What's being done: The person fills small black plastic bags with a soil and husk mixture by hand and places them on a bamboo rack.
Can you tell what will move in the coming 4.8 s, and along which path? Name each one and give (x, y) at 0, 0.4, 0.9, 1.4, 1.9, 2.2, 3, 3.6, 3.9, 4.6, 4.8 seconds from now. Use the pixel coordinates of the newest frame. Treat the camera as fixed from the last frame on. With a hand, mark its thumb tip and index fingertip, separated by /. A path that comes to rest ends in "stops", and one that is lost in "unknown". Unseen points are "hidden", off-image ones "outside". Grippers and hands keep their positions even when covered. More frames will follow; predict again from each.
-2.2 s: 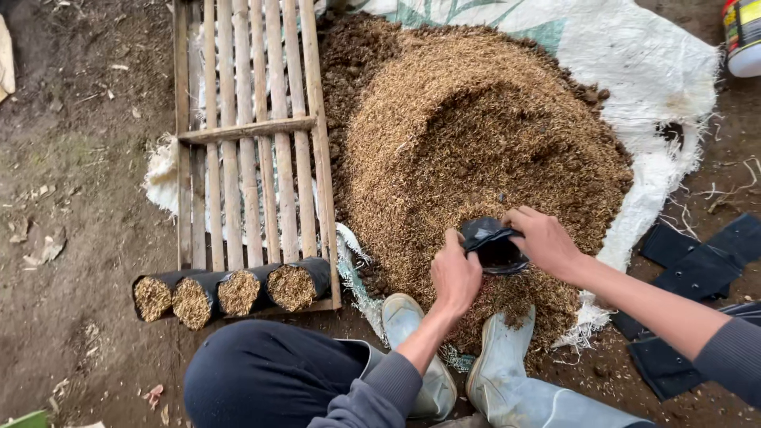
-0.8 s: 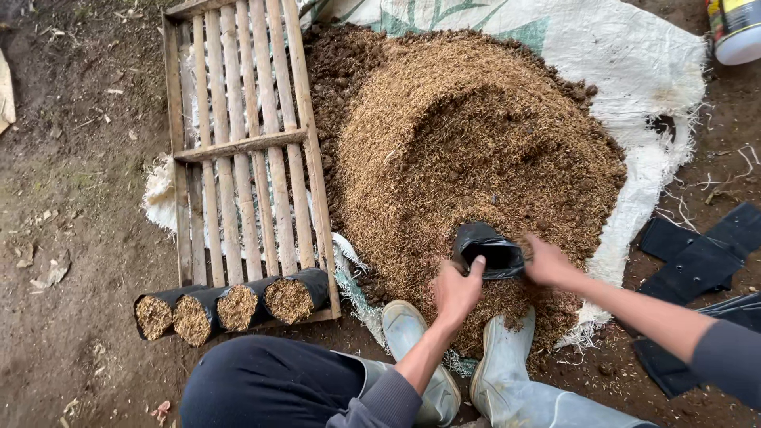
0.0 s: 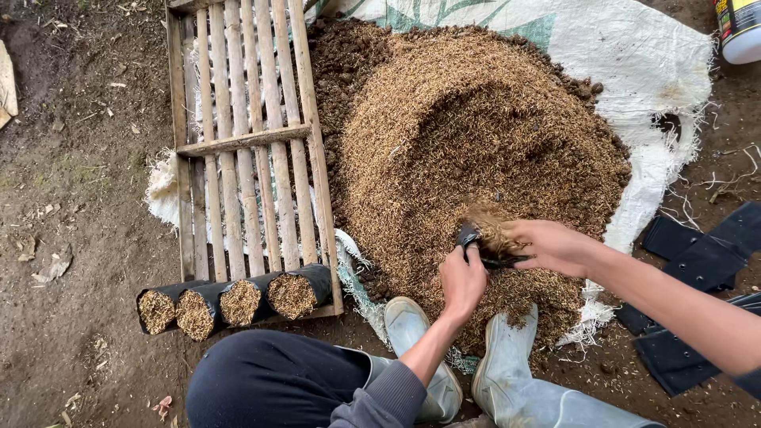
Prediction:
left hand: (473, 248)/(482, 263) (470, 250)/(473, 262) (468, 251)/(466, 246) (472, 254)/(468, 243) (478, 260)/(474, 267) (473, 249)/(472, 265) (481, 242)/(478, 268) (484, 247)/(491, 267) (480, 245)/(476, 258) (472, 248)/(468, 240) (471, 250)/(465, 249)
right hand: (508, 230)/(500, 228) (526, 236)/(518, 227) (512, 245)/(517, 240) (518, 241)/(520, 230) (502, 236)/(505, 221) (538, 184)/(543, 177) (521, 240)/(530, 224) (511, 231)/(502, 234) (517, 253)/(510, 231) (530, 244)/(527, 239) (508, 256)/(505, 251)

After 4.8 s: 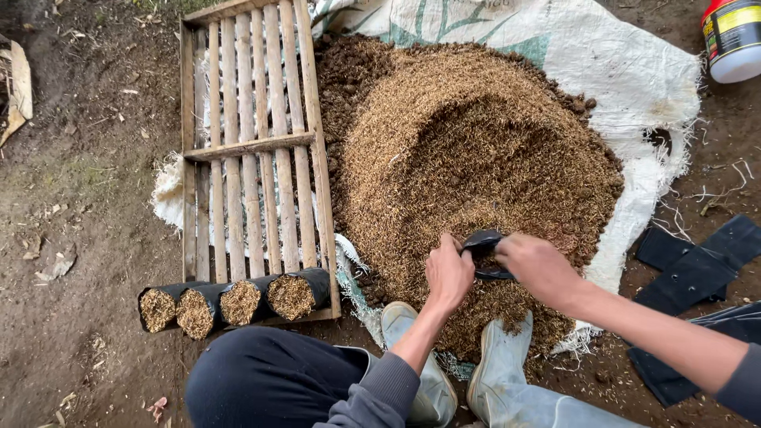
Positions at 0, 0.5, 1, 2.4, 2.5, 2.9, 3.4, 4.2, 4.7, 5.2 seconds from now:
left hand: (467, 255)/(462, 254) (460, 257)/(460, 253) (469, 258)/(460, 254) (469, 252)/(466, 249) (474, 255)/(468, 247) (476, 255)/(468, 245) (473, 256)/(468, 252) (477, 270)/(458, 256) (489, 271)/(467, 251) (488, 275)/(466, 255)
right hand: (503, 262)/(500, 258) (497, 278)/(486, 267) (491, 170)/(484, 145) (512, 253)/(511, 227) (511, 266)/(513, 239) (525, 263)/(527, 255) (497, 273)/(479, 265) (491, 268)/(504, 244) (492, 262)/(488, 237) (502, 282)/(512, 252)

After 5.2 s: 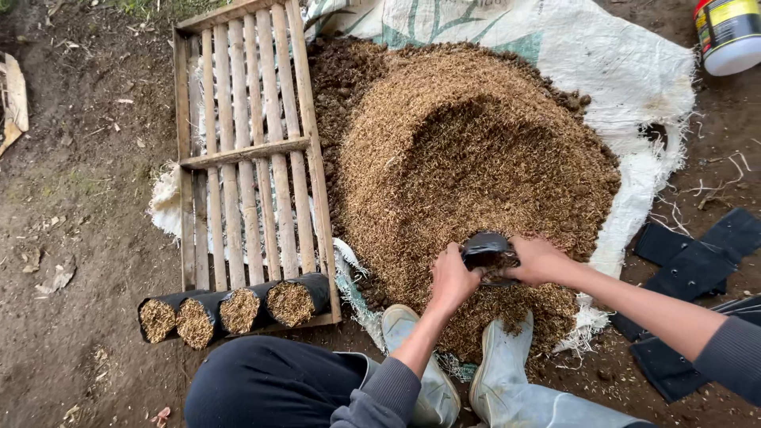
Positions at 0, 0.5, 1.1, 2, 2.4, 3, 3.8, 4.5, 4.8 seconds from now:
left hand: (485, 273)/(464, 253) (474, 257)/(466, 255) (482, 245)/(470, 251) (470, 242)/(467, 243) (485, 251)/(463, 242) (489, 251)/(481, 247) (491, 275)/(468, 253) (479, 260)/(473, 256) (470, 262)/(475, 256)
right hand: (500, 280)/(509, 249) (516, 151)/(528, 127) (521, 223)/(537, 211) (522, 259)/(522, 252) (496, 258)/(521, 231) (496, 265)/(502, 243) (498, 263)/(494, 242) (514, 264)/(517, 253) (518, 262)/(521, 255)

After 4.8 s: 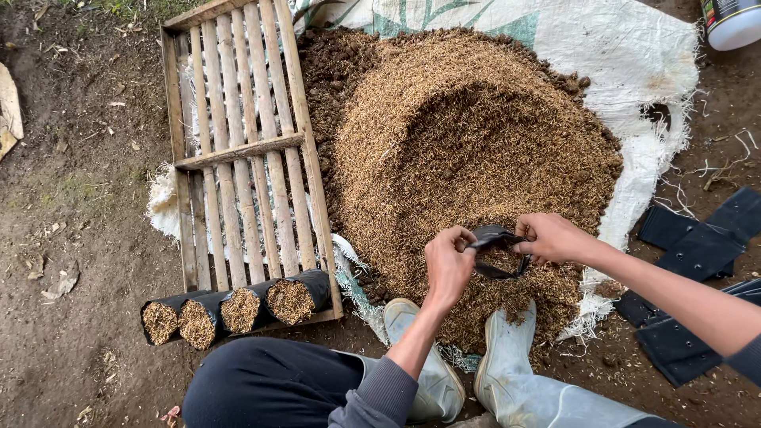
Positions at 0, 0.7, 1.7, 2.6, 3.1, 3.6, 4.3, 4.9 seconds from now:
left hand: (469, 254)/(475, 248) (467, 259)/(464, 271) (463, 253)/(455, 266) (471, 248)/(468, 269) (481, 234)/(480, 262) (485, 239)/(486, 265) (467, 253)/(465, 261) (484, 266)/(453, 256)
right hand: (518, 252)/(521, 245) (524, 257)/(530, 248) (519, 253)/(532, 261) (468, 193)/(481, 169) (515, 213)/(531, 193) (504, 232)/(499, 221) (529, 244)/(536, 254) (498, 266)/(508, 253)

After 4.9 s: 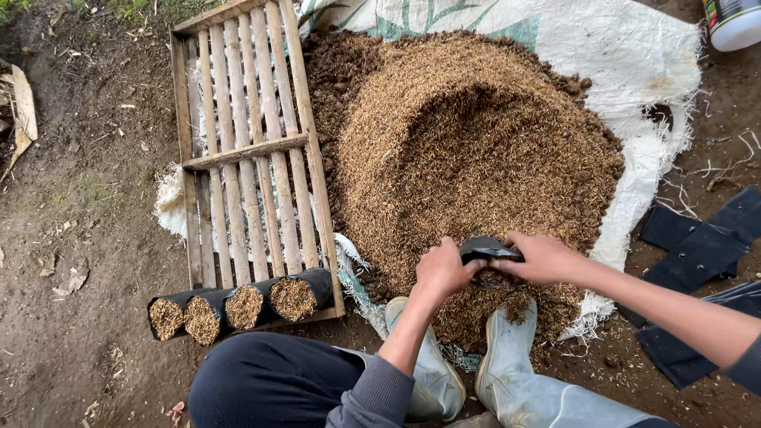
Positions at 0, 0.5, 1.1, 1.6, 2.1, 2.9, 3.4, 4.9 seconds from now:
left hand: (483, 265)/(453, 255) (470, 269)/(452, 276) (471, 252)/(464, 270) (467, 251)/(462, 267) (468, 287)/(462, 305) (456, 256)/(452, 266) (476, 271)/(445, 253) (499, 290)/(456, 248)
right hand: (496, 265)/(507, 252) (493, 245)/(514, 210) (532, 215)/(536, 211) (497, 249)/(493, 233) (513, 253)/(526, 265) (501, 266)/(494, 265) (492, 271)/(506, 249) (482, 267)/(500, 248)

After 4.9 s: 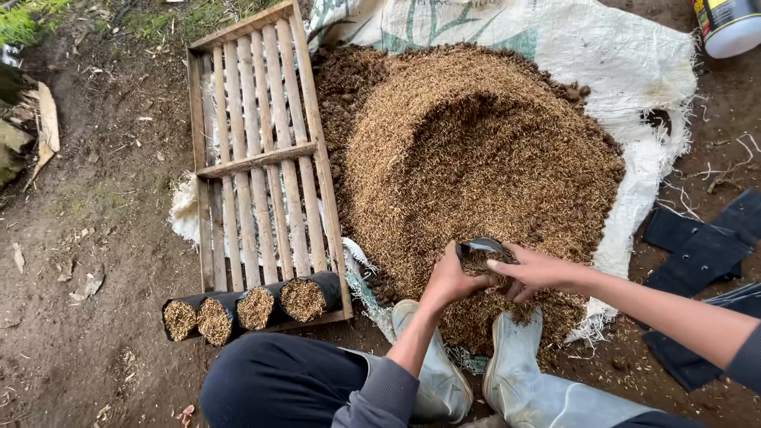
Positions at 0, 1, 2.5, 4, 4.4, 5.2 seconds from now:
left hand: (504, 287)/(461, 248) (480, 275)/(462, 258) (468, 254)/(464, 262) (493, 289)/(469, 253) (490, 260)/(464, 241) (483, 259)/(468, 248)
right hand: (487, 264)/(505, 247) (505, 233)/(515, 252) (496, 251)/(490, 232) (488, 275)/(494, 241) (483, 260)/(492, 238) (482, 264)/(477, 243)

